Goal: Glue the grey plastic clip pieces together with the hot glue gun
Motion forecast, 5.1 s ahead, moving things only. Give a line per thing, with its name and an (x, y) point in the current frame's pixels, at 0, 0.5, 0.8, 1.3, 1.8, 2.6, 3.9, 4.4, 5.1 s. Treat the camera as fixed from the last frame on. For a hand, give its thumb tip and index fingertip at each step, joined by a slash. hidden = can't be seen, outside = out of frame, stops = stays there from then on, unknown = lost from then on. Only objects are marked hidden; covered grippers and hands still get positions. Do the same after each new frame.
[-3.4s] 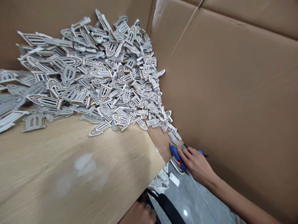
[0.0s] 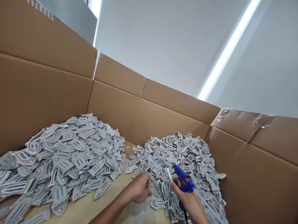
blue hot glue gun: (183, 179) (189, 175) (189, 183) (160, 195) (157, 198) (163, 199) (159, 202) stops
grey arched plastic clip: (169, 175) (174, 173) (175, 178) (150, 196) (145, 197) (144, 195) (140, 190) stops
left hand: (149, 195)/(148, 190) (161, 159)/(156, 162) (160, 170)/(156, 172) (150, 193)/(145, 200) (150, 191)/(144, 200) (150, 197)/(147, 194) (145, 182)/(141, 186) (147, 188)/(140, 184) (148, 189)/(141, 185)
right hand: (170, 181)/(170, 182) (174, 177)/(169, 173) (174, 190)/(173, 179) (150, 195)/(153, 204) (149, 198)/(149, 201) (153, 193)/(153, 200) (152, 200)/(150, 210) (150, 202)/(151, 215) (150, 200)/(152, 219)

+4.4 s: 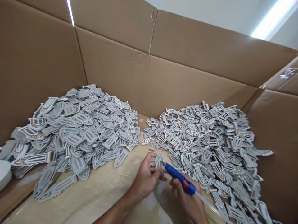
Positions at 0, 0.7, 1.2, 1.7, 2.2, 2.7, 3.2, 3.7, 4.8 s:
blue hot glue gun: (180, 179) (180, 179) (175, 182) (193, 175) (195, 175) (189, 180) (185, 182) (183, 182) (201, 176)
grey arched plastic clip: (159, 164) (159, 164) (157, 163) (161, 162) (161, 167) (162, 170) (162, 172) (162, 171) (123, 109)
left hand: (168, 166)/(158, 159) (169, 167)/(159, 160) (163, 167)/(160, 161) (164, 162)/(159, 165) (164, 161)/(158, 169) (165, 163)/(156, 173) (166, 165)/(156, 173) (166, 166)/(155, 175) (132, 112)/(128, 114)
right hand: (172, 178)/(172, 187) (171, 176)/(175, 191) (166, 179)/(170, 189) (185, 170)/(183, 184) (186, 170)/(184, 184) (184, 178)/(181, 193) (178, 180)/(180, 196) (174, 178)/(180, 195) (194, 170)/(192, 181)

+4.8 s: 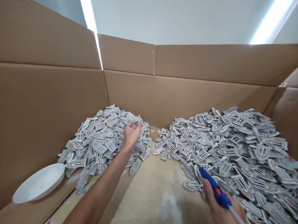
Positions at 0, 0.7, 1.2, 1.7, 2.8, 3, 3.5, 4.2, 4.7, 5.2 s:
blue hot glue gun: (214, 187) (208, 186) (189, 186) (214, 184) (193, 186) (195, 186) (199, 186) (193, 193) (190, 192) (182, 194)
grey arched plastic clip: (191, 185) (191, 185) (192, 183) (193, 180) (179, 183) (180, 184) (180, 183) (171, 173) (170, 173) (166, 172)
left hand: (142, 125)/(139, 126) (158, 208)/(162, 198) (168, 186)/(168, 183) (177, 177)/(170, 180) (181, 185)/(173, 185) (182, 185)/(174, 185) (188, 191)/(179, 191) (180, 179)/(171, 183) (178, 178)/(168, 183) (170, 177)/(167, 184)
right hand: (204, 179)/(206, 194) (198, 181)/(202, 192) (196, 195)/(189, 187) (198, 179)/(200, 184) (181, 184)/(184, 190) (181, 185)/(185, 188) (184, 183)/(188, 189) (188, 194)/(184, 207) (181, 191)/(186, 211) (176, 190)/(182, 201)

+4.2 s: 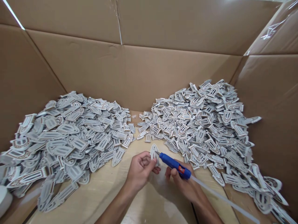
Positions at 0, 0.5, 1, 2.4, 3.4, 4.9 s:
blue hot glue gun: (176, 166) (174, 166) (167, 169) (174, 167) (174, 167) (188, 160)
left hand: (162, 159)/(155, 164) (161, 158)/(152, 165) (154, 158)/(152, 166) (159, 156)/(155, 161) (159, 156)/(155, 160) (110, 103)/(106, 103)
right hand: (171, 169)/(169, 179) (165, 168)/(171, 181) (160, 169)/(167, 175) (167, 170)/(173, 179) (165, 168)/(167, 177) (181, 158)/(178, 158)

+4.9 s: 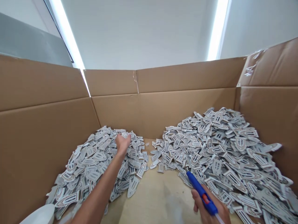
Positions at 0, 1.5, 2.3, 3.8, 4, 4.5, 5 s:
blue hot glue gun: (202, 193) hidden (186, 182) (219, 176) (221, 179) (190, 192) (185, 196)
grey arched plastic clip: hidden hidden hidden hidden hidden (172, 197) (168, 211)
left hand: (130, 135)/(127, 134) (151, 184)/(154, 181) (147, 185)/(152, 185) (167, 221)/(162, 213) outside/(162, 217) (170, 213)/(165, 202) (172, 212)/(165, 203)

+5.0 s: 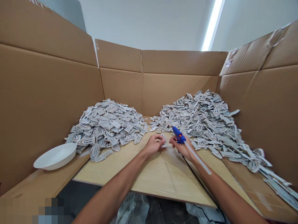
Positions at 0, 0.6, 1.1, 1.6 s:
grey arched plastic clip: (166, 144) (168, 142) (168, 141) (164, 134)
left hand: (170, 140)/(164, 142) (173, 146)/(169, 140) (170, 148)/(170, 141) (167, 139)/(164, 135)

